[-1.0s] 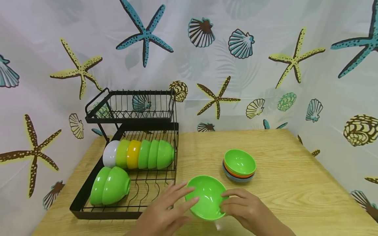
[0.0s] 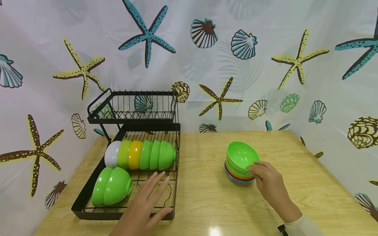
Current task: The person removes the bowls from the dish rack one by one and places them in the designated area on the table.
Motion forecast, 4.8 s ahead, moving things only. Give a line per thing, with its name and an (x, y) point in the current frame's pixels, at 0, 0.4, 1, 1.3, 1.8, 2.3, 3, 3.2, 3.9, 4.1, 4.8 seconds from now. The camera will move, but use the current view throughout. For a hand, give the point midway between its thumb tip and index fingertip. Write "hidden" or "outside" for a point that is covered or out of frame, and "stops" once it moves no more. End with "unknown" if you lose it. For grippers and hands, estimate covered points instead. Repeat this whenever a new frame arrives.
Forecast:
green plastic bowl: (119, 186) (119, 186) (119, 186) (119, 186) (119, 186) (119, 186) (121, 185) (120, 185) (122, 185) (122, 185) (126, 182)
left hand: (173, 188) (172, 190) (173, 191) (174, 191) (151, 174) (127, 170) (120, 177) (119, 179) (119, 180) (119, 180) (124, 178)
right hand: (248, 169) (247, 171) (245, 173) (244, 172) (238, 173) (235, 179) (233, 185) stops

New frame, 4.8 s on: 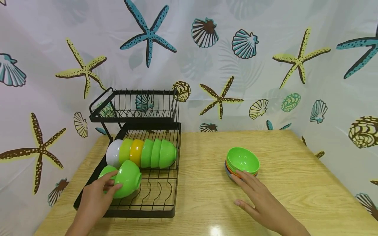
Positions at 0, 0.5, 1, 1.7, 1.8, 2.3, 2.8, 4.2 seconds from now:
green plastic bowl: (127, 179) (134, 177) (148, 176) (171, 182) (175, 183) (192, 193) (196, 200) (206, 194)
left hand: (125, 176) (131, 175) (145, 181) (166, 190) (170, 193) (185, 201) (191, 208) (194, 204)
right hand: (231, 185) (229, 185) (228, 186) (224, 188) (223, 189) (221, 194) (212, 204) (220, 205)

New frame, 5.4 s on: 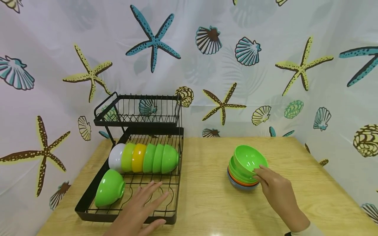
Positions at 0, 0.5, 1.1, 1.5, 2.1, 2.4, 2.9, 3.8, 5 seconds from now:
left hand: (171, 201) (172, 202) (172, 203) (172, 202) (162, 188) (145, 179) (117, 177) (110, 184) (113, 184)
right hand: (252, 172) (250, 174) (249, 174) (249, 175) (246, 176) (244, 181) (240, 186) (236, 190) (234, 191)

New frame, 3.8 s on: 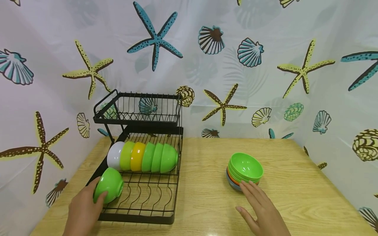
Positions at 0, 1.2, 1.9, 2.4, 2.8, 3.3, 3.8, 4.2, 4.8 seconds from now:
green plastic bowl: (109, 186) (112, 185) (132, 183) (159, 184) (182, 190) (200, 207) (206, 215) (207, 214) (219, 196)
left hand: (108, 182) (111, 182) (131, 183) (154, 185) (174, 193) (192, 211) (202, 226) (202, 226) (188, 198)
right hand: (235, 191) (233, 192) (232, 191) (228, 191) (227, 193) (223, 203) (221, 220) (220, 222) (231, 208)

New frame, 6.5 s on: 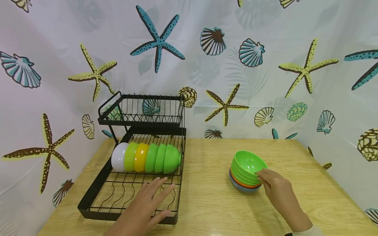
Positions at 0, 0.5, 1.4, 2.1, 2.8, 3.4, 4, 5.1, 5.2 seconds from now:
green plastic bowl: (172, 159) (172, 159) (172, 159) (172, 159) (171, 160) (171, 160) (171, 159) (168, 153) (168, 153)
left hand: (176, 194) (181, 189) (178, 153) (171, 152) (170, 154) (167, 153) (165, 151) (160, 146) (160, 146)
right hand: (255, 174) (253, 175) (253, 181) (245, 186) (245, 188) (245, 189) (245, 189) (244, 192) (243, 192)

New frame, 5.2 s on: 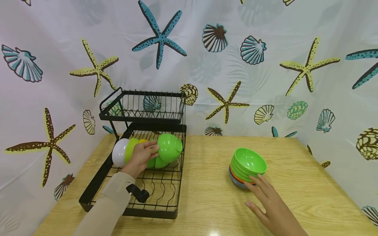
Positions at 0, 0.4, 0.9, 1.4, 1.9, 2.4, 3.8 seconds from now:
green plastic bowl: (169, 148) (168, 147) (168, 148) (168, 155) (175, 161) (183, 168) (215, 195)
left hand: (160, 142) (160, 141) (159, 142) (163, 148) (170, 155) (178, 164) (205, 201)
right hand: (243, 187) (242, 188) (241, 187) (239, 186) (238, 188) (235, 189) (229, 198)

